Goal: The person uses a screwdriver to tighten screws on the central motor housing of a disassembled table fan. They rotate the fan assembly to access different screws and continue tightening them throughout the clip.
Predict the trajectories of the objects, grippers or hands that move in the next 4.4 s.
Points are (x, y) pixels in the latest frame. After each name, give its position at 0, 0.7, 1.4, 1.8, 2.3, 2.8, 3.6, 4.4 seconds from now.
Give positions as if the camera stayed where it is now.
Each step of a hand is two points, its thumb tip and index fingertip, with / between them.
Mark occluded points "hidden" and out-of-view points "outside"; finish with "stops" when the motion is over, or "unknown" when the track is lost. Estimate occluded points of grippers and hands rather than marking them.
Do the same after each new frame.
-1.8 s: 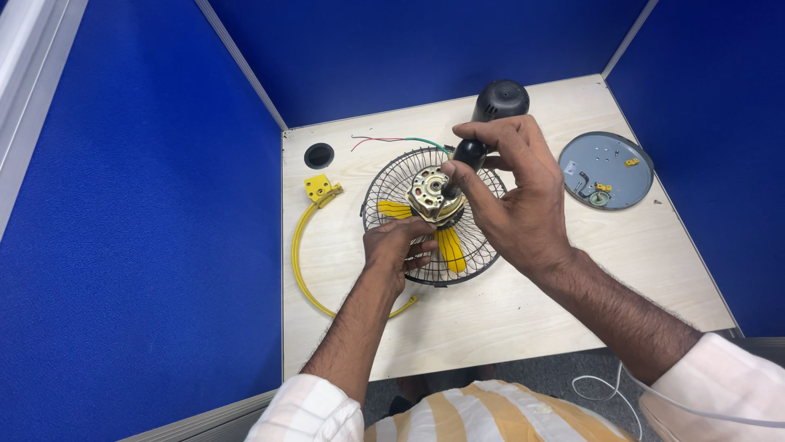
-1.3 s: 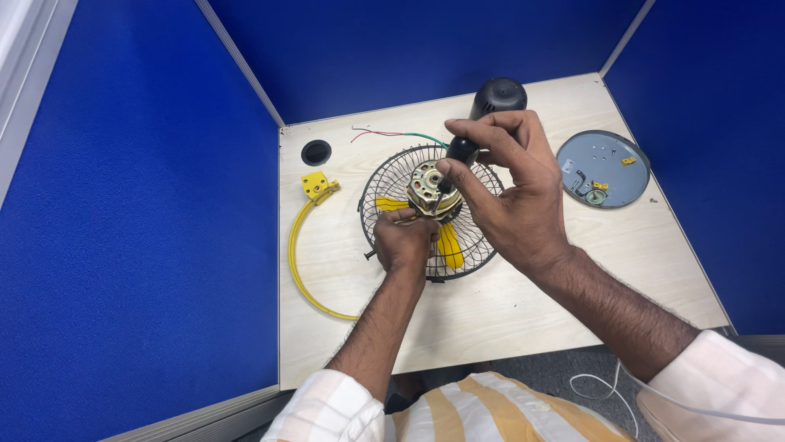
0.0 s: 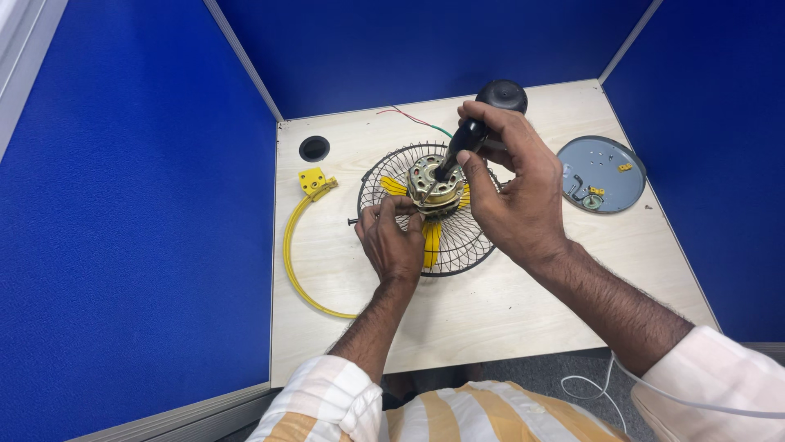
black-handled screwdriver: (457, 149) (448, 147) (449, 149) (448, 157) (460, 164) (472, 161) (707, 117) (757, 136)
fan assembly with motor, wire guard and yellow blades: (432, 203) (433, 202) (430, 205) (425, 206) (420, 204) (422, 202) (455, 192) (455, 192)
left hand: (417, 217)/(408, 205) (419, 220)/(412, 206) (407, 229)/(401, 214) (392, 230)/(390, 225) (422, 237)/(422, 235) (416, 229)/(416, 224) (564, 164)/(561, 158) (621, 174)/(616, 148)
right hand: (466, 152)/(468, 108) (443, 149)/(447, 114) (455, 147)/(454, 111) (445, 165)/(456, 121) (472, 155)/(501, 125) (492, 154)/(524, 123) (736, 115)/outside (777, 144)/outside

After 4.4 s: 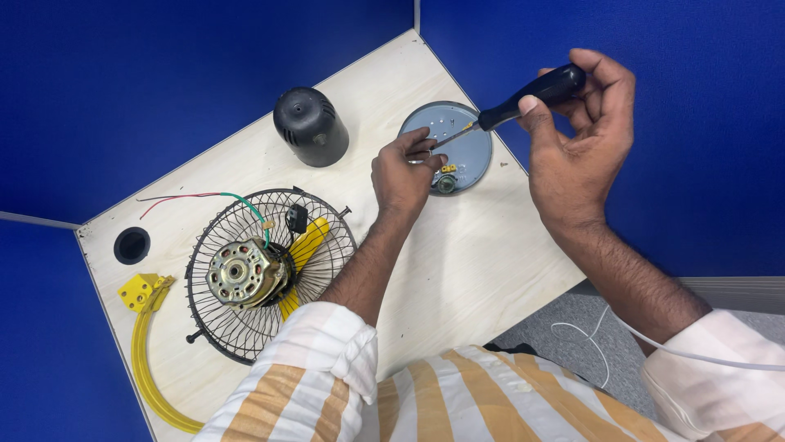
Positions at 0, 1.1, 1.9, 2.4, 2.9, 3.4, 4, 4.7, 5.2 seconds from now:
black-handled screwdriver: (513, 107) (358, 190) (279, 262) (275, 265) (265, 277) (256, 287) (235, 334) (245, 329) (214, 322)
fan assembly with motor, wire guard and yellow blades: (263, 274) (242, 268) (243, 277) (252, 275) (253, 279) (257, 278) (249, 288) stops
left hand: (439, 160)/(426, 133) (349, 287)/(337, 265) (271, 294)/(263, 292) (273, 296)/(265, 292) (269, 297)/(262, 294) (276, 302)/(264, 291) (271, 294)/(262, 303) (272, 297)/(258, 301) (272, 301)/(262, 306)
right hand: (533, 108)/(575, 66) (374, 176)/(401, 129) (292, 252)/(311, 220) (288, 257)/(299, 203) (281, 274)/(281, 222) (274, 283)/(260, 237) (250, 336)/(213, 311) (264, 326)/(230, 289) (230, 317)/(165, 282)

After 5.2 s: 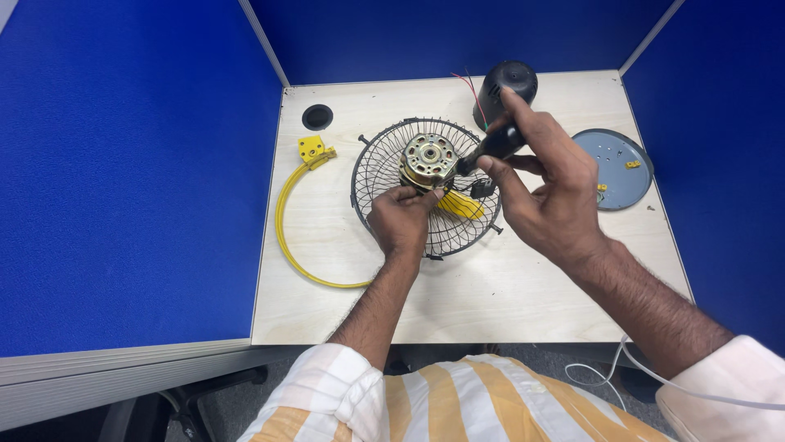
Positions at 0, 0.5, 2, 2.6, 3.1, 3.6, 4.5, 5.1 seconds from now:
black-handled screwdriver: (486, 150) (485, 134) (463, 127) (456, 125) (451, 134) (455, 133) (451, 130) (462, 128)
left hand: (440, 197)/(424, 198) (440, 197)/(423, 200) (432, 201)/(424, 194) (425, 192)/(424, 192) (422, 192)/(423, 195) (422, 193)/(428, 195) (417, 187)/(417, 190) (419, 185)/(420, 188)
right hand: (485, 158)/(499, 92) (474, 143)/(490, 70) (453, 136)/(458, 73) (455, 128)/(453, 81) (451, 145)/(444, 98) (443, 142)/(445, 96) (455, 146)/(457, 77) (462, 138)/(473, 83)

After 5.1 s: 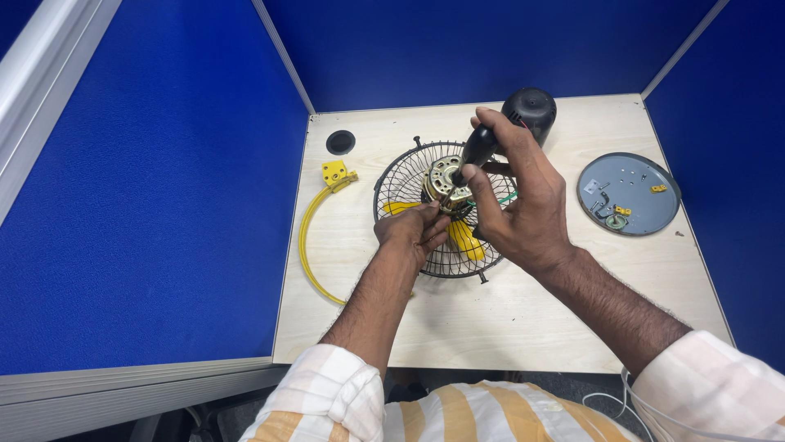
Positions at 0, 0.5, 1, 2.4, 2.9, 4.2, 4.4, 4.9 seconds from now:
right hand: (472, 165)/(482, 115) (475, 166)/(482, 116) (475, 163)/(484, 105) (473, 165)/(466, 119) (471, 160)/(469, 117) (460, 163)/(472, 125) (470, 159)/(475, 114) (480, 162)/(482, 116)

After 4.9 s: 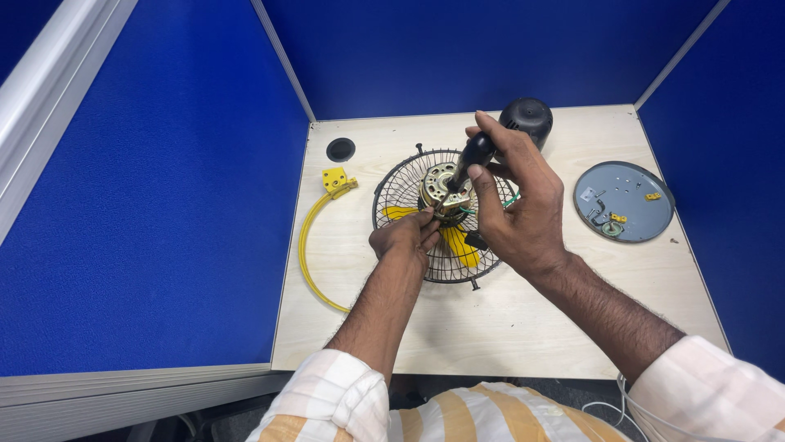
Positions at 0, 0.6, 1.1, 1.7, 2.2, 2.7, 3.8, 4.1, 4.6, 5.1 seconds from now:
right hand: (478, 170)/(479, 125) (465, 170)/(470, 129) (462, 171)/(474, 126) (460, 167)/(470, 128) (472, 161)/(470, 123) (470, 161)/(465, 119) (467, 159)/(463, 116) (465, 166)/(466, 126) (461, 164)/(458, 118) (467, 167)/(466, 119)

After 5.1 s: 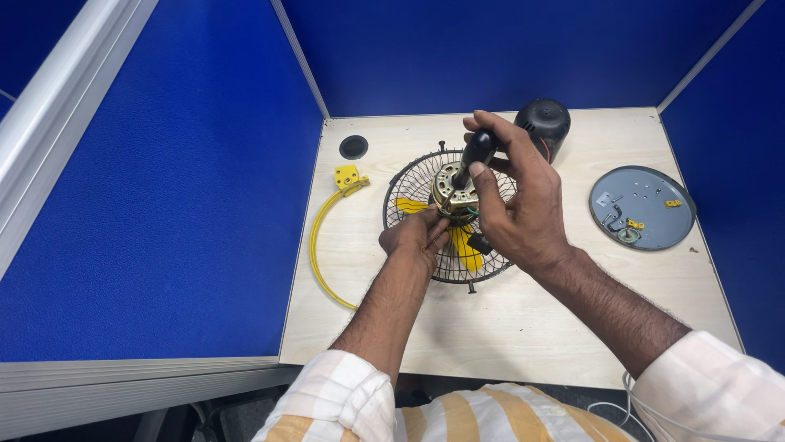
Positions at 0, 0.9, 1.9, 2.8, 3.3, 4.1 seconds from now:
black-handled screwdriver: (471, 160) (474, 157) (482, 161) (504, 173) (522, 173) (702, 207)
left hand: (433, 210)/(434, 214) (432, 211)/(433, 214) (449, 219)/(431, 210) (438, 224)/(427, 204) (439, 221)/(433, 207) (598, 195)/(597, 186)
right hand: (479, 167)/(479, 119) (476, 161)/(479, 113) (489, 166)/(488, 124) (533, 166)/(555, 124) (549, 164)/(577, 131) (732, 215)/(781, 192)

